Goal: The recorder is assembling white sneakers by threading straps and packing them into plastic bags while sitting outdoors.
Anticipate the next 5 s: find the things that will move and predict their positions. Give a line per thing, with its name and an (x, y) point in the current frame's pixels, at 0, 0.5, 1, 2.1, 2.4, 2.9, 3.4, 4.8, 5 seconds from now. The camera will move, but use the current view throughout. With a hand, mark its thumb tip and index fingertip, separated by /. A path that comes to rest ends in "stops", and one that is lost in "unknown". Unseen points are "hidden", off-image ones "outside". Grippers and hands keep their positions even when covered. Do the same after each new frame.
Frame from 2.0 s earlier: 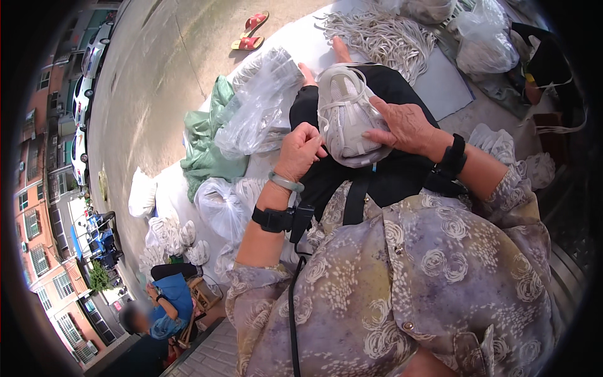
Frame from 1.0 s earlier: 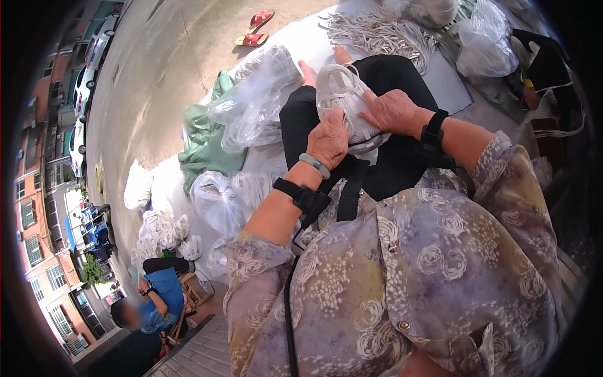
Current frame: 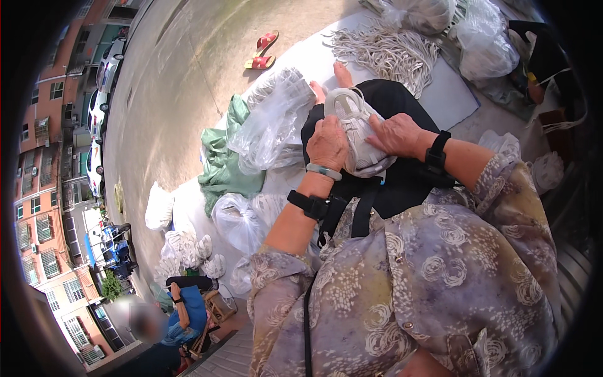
left hand: (341, 127)/(334, 124) (345, 123)/(337, 125) (271, 174)/(264, 177) (248, 215)/(244, 216) (324, 154)/(323, 143) (335, 129)/(331, 129) (279, 160)/(279, 161) (364, 160)/(340, 144) (362, 157)/(339, 141)
right hand: (369, 138)/(381, 123) (371, 141)/(380, 125) (371, 142)/(382, 129) (374, 139)/(383, 127) (371, 141)/(380, 128) (373, 141)/(381, 126) (375, 140)/(381, 127) (386, 148)/(382, 125) (386, 146)/(383, 125)

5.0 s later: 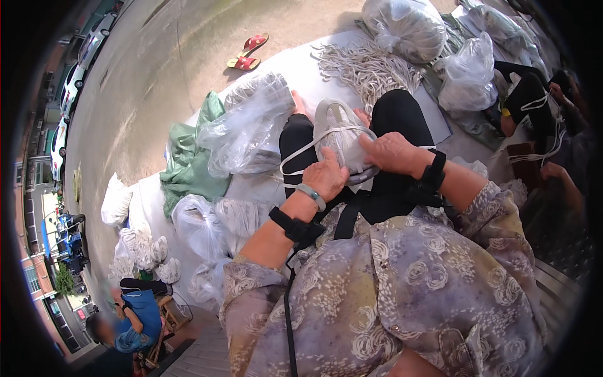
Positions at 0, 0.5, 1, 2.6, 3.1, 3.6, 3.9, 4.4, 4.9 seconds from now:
white sneaker: (342, 141) (337, 139) (326, 141) (343, 142) stops
flat white shoelace: (339, 128) (339, 128) (339, 128) (338, 123) (333, 120) (386, 112) (385, 130) (398, 115) hidden
left hand: (344, 169)/(322, 152) (337, 163)/(319, 152) (325, 165)/(306, 152) (58, 184)/(56, 176) (46, 154)/(45, 151) unknown
right hand: (368, 162)/(368, 142) (361, 154)/(364, 140) (352, 159)/(353, 141) unknown

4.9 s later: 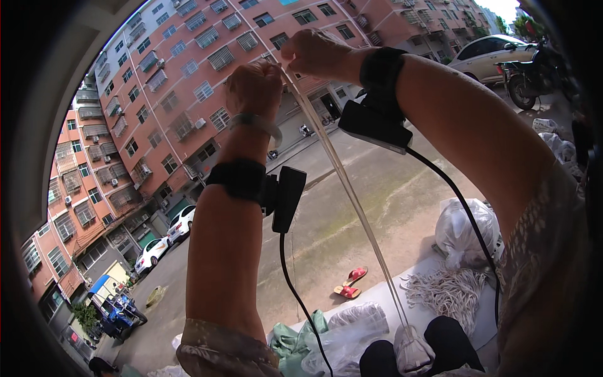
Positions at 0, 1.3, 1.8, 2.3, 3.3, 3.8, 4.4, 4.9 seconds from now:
flat white shoelace: (367, 231) (405, 347) (416, 338) (414, 340) (407, 346) (406, 346) (405, 341) (406, 340)
left hand: (272, 68)/(273, 72) (393, 365)/(388, 373) (408, 357)/(405, 363) (416, 350)/(415, 348) (396, 358)/(398, 362) (401, 351)/(401, 356) (401, 347)/(401, 348) (401, 344)/(400, 344)
right hand: (294, 64)/(294, 61) (521, 253)/(520, 255) (465, 330)/(465, 333) (423, 337)/(422, 337) (420, 340)/(425, 339) (414, 360)/(412, 351) (416, 350)/(412, 340) unknown

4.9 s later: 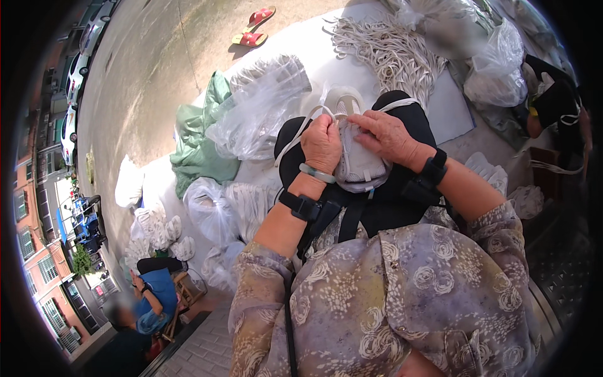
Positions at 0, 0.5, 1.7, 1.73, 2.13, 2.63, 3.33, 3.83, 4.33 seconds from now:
white sneaker: (354, 141) (353, 142) (358, 141) (359, 141) (359, 138) (356, 135) (357, 131) stops
left hand: (334, 124)/(331, 122) (339, 128)/(331, 125) (337, 143)/(337, 132) (338, 143)/(338, 132) (340, 137)/(340, 129) (343, 134)/(341, 125) (343, 129)/(339, 121) (344, 129)/(343, 121) (341, 121)/(347, 118)

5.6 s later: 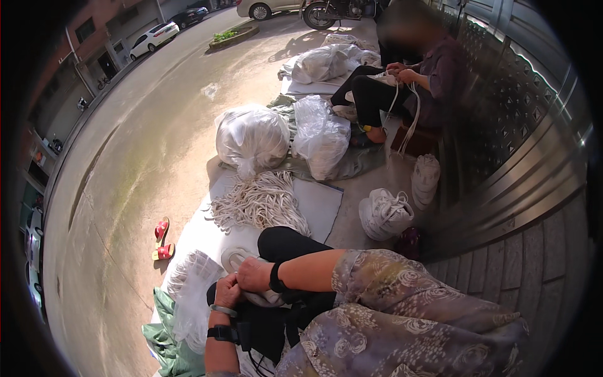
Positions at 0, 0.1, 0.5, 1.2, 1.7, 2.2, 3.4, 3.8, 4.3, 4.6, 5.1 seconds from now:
flat white shoelace: (236, 274) (236, 274) (249, 268) (239, 274) (243, 274) (247, 274) (261, 272) (250, 276) stops
left hand: (243, 281)/(245, 281) (244, 279)/(245, 280) (242, 283)/(241, 281) (245, 282)/(248, 282) (242, 279)/(243, 278) (242, 284)/(233, 273) (248, 288)/(237, 286) (231, 283)/(229, 283) (240, 277)/(241, 277) (240, 277)/(242, 285) (239, 282)/(238, 283)
right hand: (248, 284)/(251, 282) (248, 283)/(250, 281) (277, 294)/(278, 290) (250, 283)/(250, 281) (246, 285)/(247, 282) (285, 276)/(287, 271) (381, 217)/(384, 212) (276, 259)/(275, 254) (274, 270)/(275, 266) (275, 272)/(276, 270) (292, 281)/(290, 277)

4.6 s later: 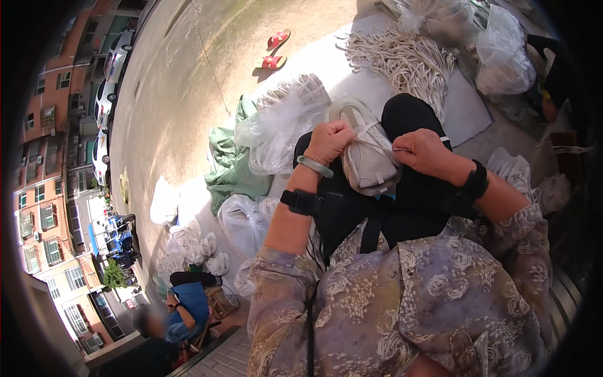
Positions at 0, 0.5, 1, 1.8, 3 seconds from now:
flat white shoelace: (369, 142) (368, 144) (372, 158) (376, 175) (369, 95)
left hand: (354, 133)/(350, 142) (350, 137)/(348, 137) (342, 143)/(344, 136) (346, 142)/(336, 130) (336, 82)/(338, 83)
right hand: (397, 155)/(400, 152) (409, 181)/(412, 177) (435, 209)/(433, 203) (389, 153)/(399, 152) (396, 113)/(402, 116)

